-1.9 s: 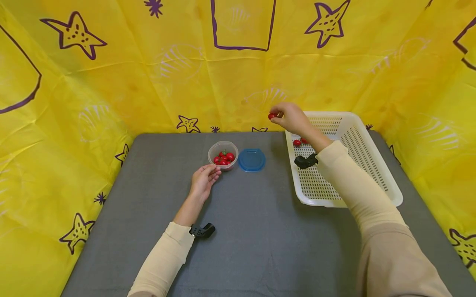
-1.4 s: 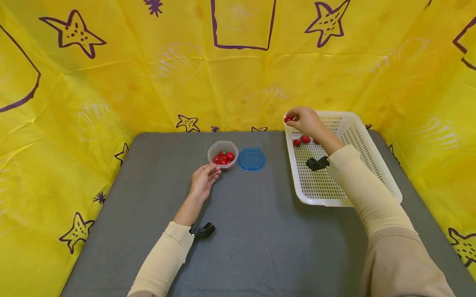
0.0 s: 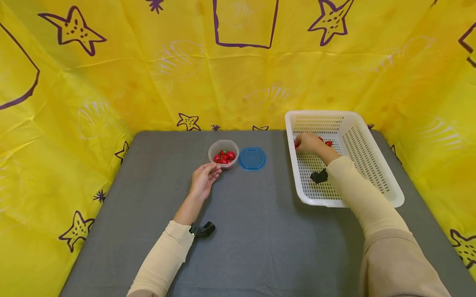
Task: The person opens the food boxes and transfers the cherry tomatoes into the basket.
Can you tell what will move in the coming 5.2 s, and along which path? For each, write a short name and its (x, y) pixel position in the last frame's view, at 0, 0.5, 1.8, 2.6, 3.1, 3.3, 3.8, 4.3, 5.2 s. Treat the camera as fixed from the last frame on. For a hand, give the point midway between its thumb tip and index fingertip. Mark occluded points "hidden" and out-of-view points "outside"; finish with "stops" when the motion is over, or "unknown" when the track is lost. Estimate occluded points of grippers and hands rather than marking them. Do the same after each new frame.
right hand: (294, 149) (294, 149) (276, 120) (240, 130) (227, 142) (224, 144) (218, 152) (216, 161) (216, 161)

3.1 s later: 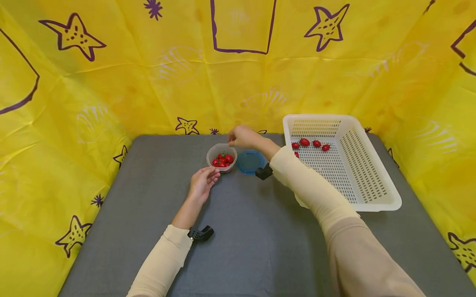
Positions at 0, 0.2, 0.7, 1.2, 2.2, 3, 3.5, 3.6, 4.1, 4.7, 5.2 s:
red cherry tomato: hidden hidden hidden (219, 158) (218, 158) (225, 155) (230, 149) (231, 147) (242, 140) (256, 133) (277, 127)
right hand: (225, 145) (222, 148) (216, 155) (215, 164) (214, 164) (220, 155) (224, 150) (225, 148) (236, 141) (250, 130) (272, 123)

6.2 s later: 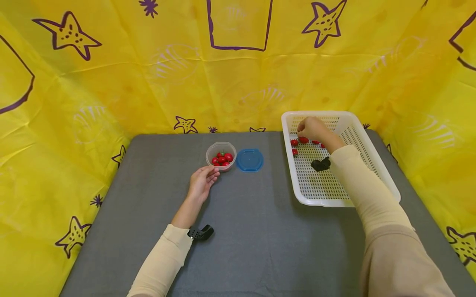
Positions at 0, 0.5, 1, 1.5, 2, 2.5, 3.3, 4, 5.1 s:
red cherry tomato: (302, 137) (302, 146) (302, 149) stops
right hand: (297, 133) (298, 143) (298, 147) (298, 143) (300, 131) (290, 125) (258, 122) (237, 131) (220, 151)

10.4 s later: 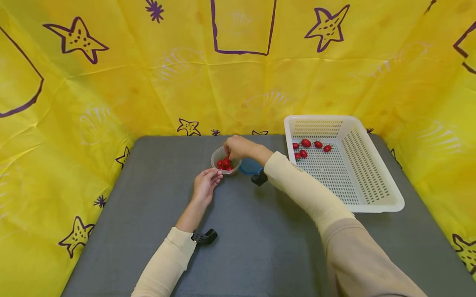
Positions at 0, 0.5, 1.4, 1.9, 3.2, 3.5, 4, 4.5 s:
red cherry tomato: (228, 153) (237, 144) (256, 129) (272, 125) (306, 135) (310, 142) (313, 151) (313, 152)
right hand: (226, 156) (234, 147) (254, 130) (270, 125) (304, 135) (307, 140) (310, 149) (310, 150)

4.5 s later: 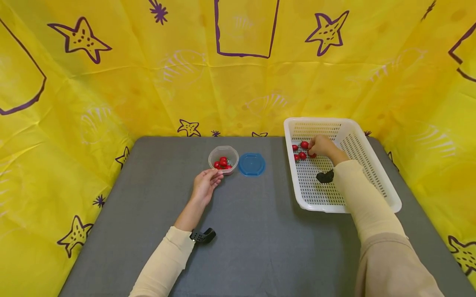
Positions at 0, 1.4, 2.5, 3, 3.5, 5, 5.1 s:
right hand: (309, 152) (296, 130) (247, 133) (230, 145) (219, 155) (218, 162) (220, 160)

